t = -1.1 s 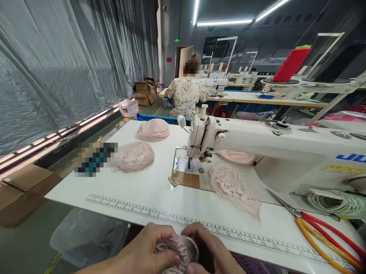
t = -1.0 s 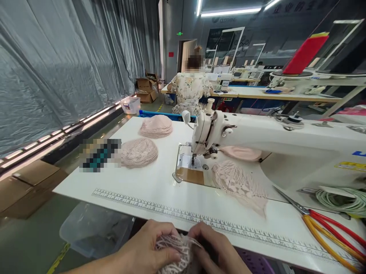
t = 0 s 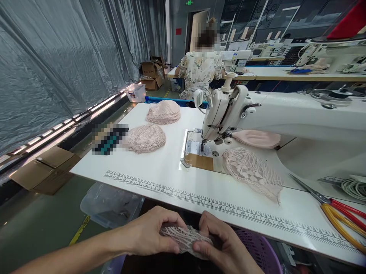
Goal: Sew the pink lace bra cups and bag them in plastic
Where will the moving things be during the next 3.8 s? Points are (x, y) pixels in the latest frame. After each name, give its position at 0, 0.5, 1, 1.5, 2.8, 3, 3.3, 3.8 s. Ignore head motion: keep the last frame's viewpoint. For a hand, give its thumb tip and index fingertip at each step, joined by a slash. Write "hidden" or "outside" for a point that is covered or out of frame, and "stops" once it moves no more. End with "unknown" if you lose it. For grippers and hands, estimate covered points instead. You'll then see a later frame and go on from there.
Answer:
pink lace bra cup: (186, 239) (186, 239) (194, 236) (194, 241) (191, 242) (192, 242) (190, 236) (179, 217)
left hand: (179, 255)/(188, 239) (180, 239)/(185, 243) (198, 251)/(195, 242) (192, 239)/(196, 243) (192, 233)/(187, 244) (194, 231)/(188, 245) (192, 239)/(190, 234) (188, 191)/(185, 195)
right hand: (192, 240)/(209, 249) (194, 241)/(200, 246) (196, 231)/(214, 240) (197, 237)/(202, 242) (191, 249)/(198, 245) (191, 235)/(201, 249) (194, 229)/(202, 242) (189, 200)/(200, 216)

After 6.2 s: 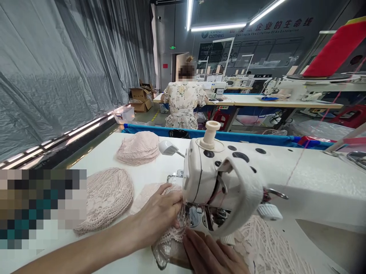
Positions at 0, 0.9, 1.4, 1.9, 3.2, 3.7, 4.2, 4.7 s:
pink lace bra cup: (163, 217) (159, 206) (159, 205) (161, 205) (161, 201) stops
left hand: (179, 213)/(183, 218) (187, 240)/(189, 231) (192, 238)/(189, 240) unknown

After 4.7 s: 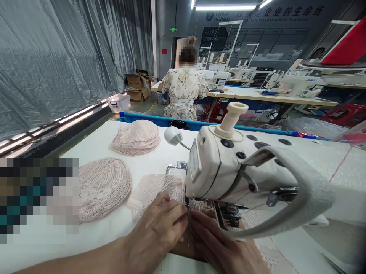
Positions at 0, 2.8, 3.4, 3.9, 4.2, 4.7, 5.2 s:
left hand: (188, 227)/(189, 226) (185, 218)/(187, 221) (187, 220)/(189, 227) (188, 220)/(182, 232) (188, 219)/(190, 227) stops

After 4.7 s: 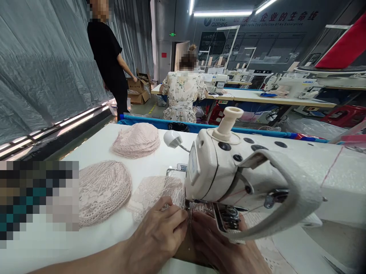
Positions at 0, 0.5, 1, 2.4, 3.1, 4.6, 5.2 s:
pink lace bra cup: (159, 193) (159, 194) (159, 194) (159, 194) (160, 188) (196, 252) (195, 237)
left hand: (187, 222)/(190, 230) (188, 223)/(189, 231) (188, 223)/(190, 233) (193, 230)/(191, 231) (189, 221)/(189, 214) (182, 245)/(182, 250) (182, 228)/(186, 230)
right hand: (197, 236)/(194, 231) (196, 241)/(191, 226) (199, 241)/(192, 226) (196, 252)/(187, 231) (202, 242)/(194, 224) (202, 236)/(201, 236) (196, 239)/(200, 225)

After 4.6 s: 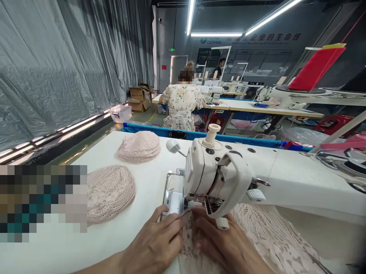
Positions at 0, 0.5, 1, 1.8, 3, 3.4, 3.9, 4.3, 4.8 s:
pink lace bra cup: (193, 244) (193, 232) (198, 225) (198, 222) (196, 210) (197, 211) (196, 206) (184, 252) outside
left hand: (182, 236)/(181, 243) (181, 223)/(185, 225) (182, 228)/(186, 233) (181, 239)/(181, 248) (179, 218)/(186, 216) (181, 218)/(188, 216) (186, 227)/(190, 223) outside (178, 256)/(178, 256)
right hand: (199, 231)/(198, 231) (193, 233)/(198, 223) (202, 249)/(193, 257) (204, 254)/(195, 264) (190, 253)/(189, 213) (199, 266)/(190, 232) (190, 250)/(192, 217) outside/(202, 271) outside/(187, 229)

